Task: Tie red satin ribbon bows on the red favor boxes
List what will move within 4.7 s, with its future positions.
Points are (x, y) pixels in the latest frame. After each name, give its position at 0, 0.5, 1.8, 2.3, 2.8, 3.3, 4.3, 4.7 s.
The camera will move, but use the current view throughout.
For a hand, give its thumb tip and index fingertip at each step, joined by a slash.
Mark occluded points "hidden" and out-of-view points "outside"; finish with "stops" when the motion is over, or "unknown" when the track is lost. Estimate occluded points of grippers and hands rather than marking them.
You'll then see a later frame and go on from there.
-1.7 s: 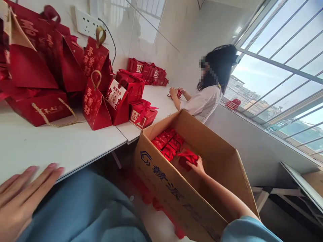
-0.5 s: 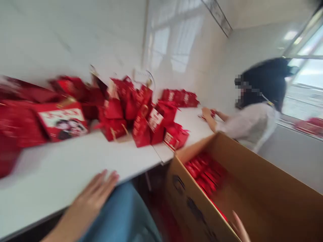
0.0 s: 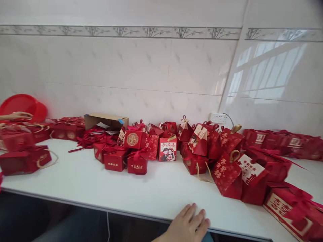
red favor box with gold emblem and cord handle: (135, 138) (135, 138) (179, 187) (189, 193) (190, 192) (191, 199) (191, 194) (185, 196)
red satin ribbon: (136, 128) (136, 128) (181, 173) (191, 181) (191, 179) (192, 184) (192, 181) (187, 186)
left hand: (204, 237)/(208, 221) (136, 151)/(126, 141) (183, 212)/(163, 175) (170, 191)/(169, 192) (178, 188)/(174, 194) (158, 177)/(156, 182) (146, 133)/(145, 137) (183, 187)/(179, 182)

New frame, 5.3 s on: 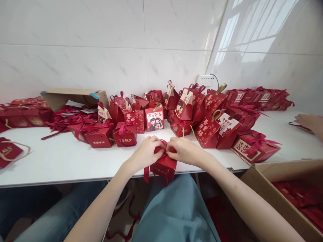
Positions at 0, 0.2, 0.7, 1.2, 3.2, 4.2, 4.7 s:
red satin ribbon: (165, 150) (164, 150) (165, 151) (165, 151) (180, 147) (181, 149) (178, 150)
right hand: (170, 152)/(169, 154) (169, 152)/(169, 154) (171, 152)/(170, 153) (167, 152)/(168, 154) (222, 117)/(226, 129) (252, 141)/(256, 143) (239, 144)/(248, 155)

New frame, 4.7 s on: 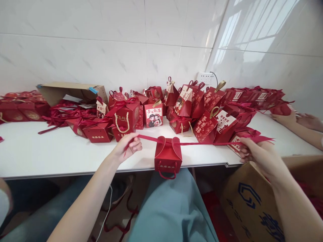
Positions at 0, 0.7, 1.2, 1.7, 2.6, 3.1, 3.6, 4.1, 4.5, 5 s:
red satin ribbon: (177, 144) (156, 142) (168, 143) (171, 143) (167, 141) (172, 142) (171, 141) (164, 124) (164, 98) (169, 90)
left hand: (140, 134)/(134, 142) (108, 125)/(104, 132) (125, 132)/(123, 135) (144, 142)/(142, 146) (99, 109)/(94, 118) (131, 133)/(128, 138) (133, 123)/(136, 126) (133, 87)/(142, 102) (162, 100)/(165, 92) (172, 104)/(172, 102)
right hand: (235, 139)/(243, 150) (180, 151)/(180, 151) (200, 142)/(205, 148) (221, 137)/(233, 145) (198, 140)/(206, 150) (227, 138)/(237, 149) (236, 128)/(238, 126) (190, 107)/(186, 108) (180, 100)/(180, 98) (165, 95)/(174, 98)

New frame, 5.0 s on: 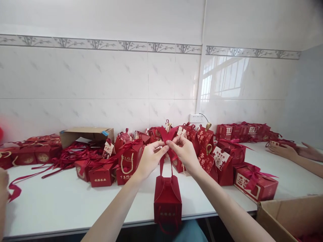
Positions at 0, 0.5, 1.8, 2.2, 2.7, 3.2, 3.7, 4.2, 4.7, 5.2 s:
red satin ribbon: (168, 137) (164, 149) (165, 156) (168, 158) (171, 181) (169, 187) (168, 191) (167, 193) (168, 191) (165, 191)
left hand: (170, 147)/(170, 145) (165, 145)/(162, 145) (166, 156)/(168, 156) (155, 155)/(155, 155) (137, 178)/(137, 177) (140, 182)/(138, 171) (158, 193)/(150, 203) (154, 192)/(146, 201) (156, 192)/(148, 202) (155, 195)/(156, 191)
right hand: (165, 141)/(172, 142) (166, 153)/(169, 155) (171, 152)/(174, 143) (181, 150)/(185, 145) (210, 173)/(213, 166) (202, 190)/(202, 185) (178, 192)/(185, 200) (180, 194)/(186, 198) (178, 183)/(181, 190) (166, 182)/(165, 188)

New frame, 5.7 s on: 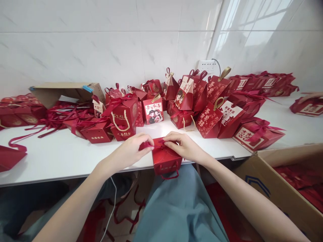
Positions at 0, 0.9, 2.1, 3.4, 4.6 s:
red favor box with gold emblem and cord handle: (167, 157) (165, 157) (165, 149) stops
red satin ribbon: (161, 145) (163, 138) (162, 136) (163, 137) (161, 139)
left hand: (152, 147)/(153, 147) (161, 136)/(164, 137) (164, 138)/(163, 141) (160, 132)/(161, 143) (153, 134)/(156, 141)
right hand: (165, 142)/(160, 145) (163, 145)/(161, 142) (166, 134)/(166, 133) (166, 135)/(165, 135) (173, 136)/(172, 138)

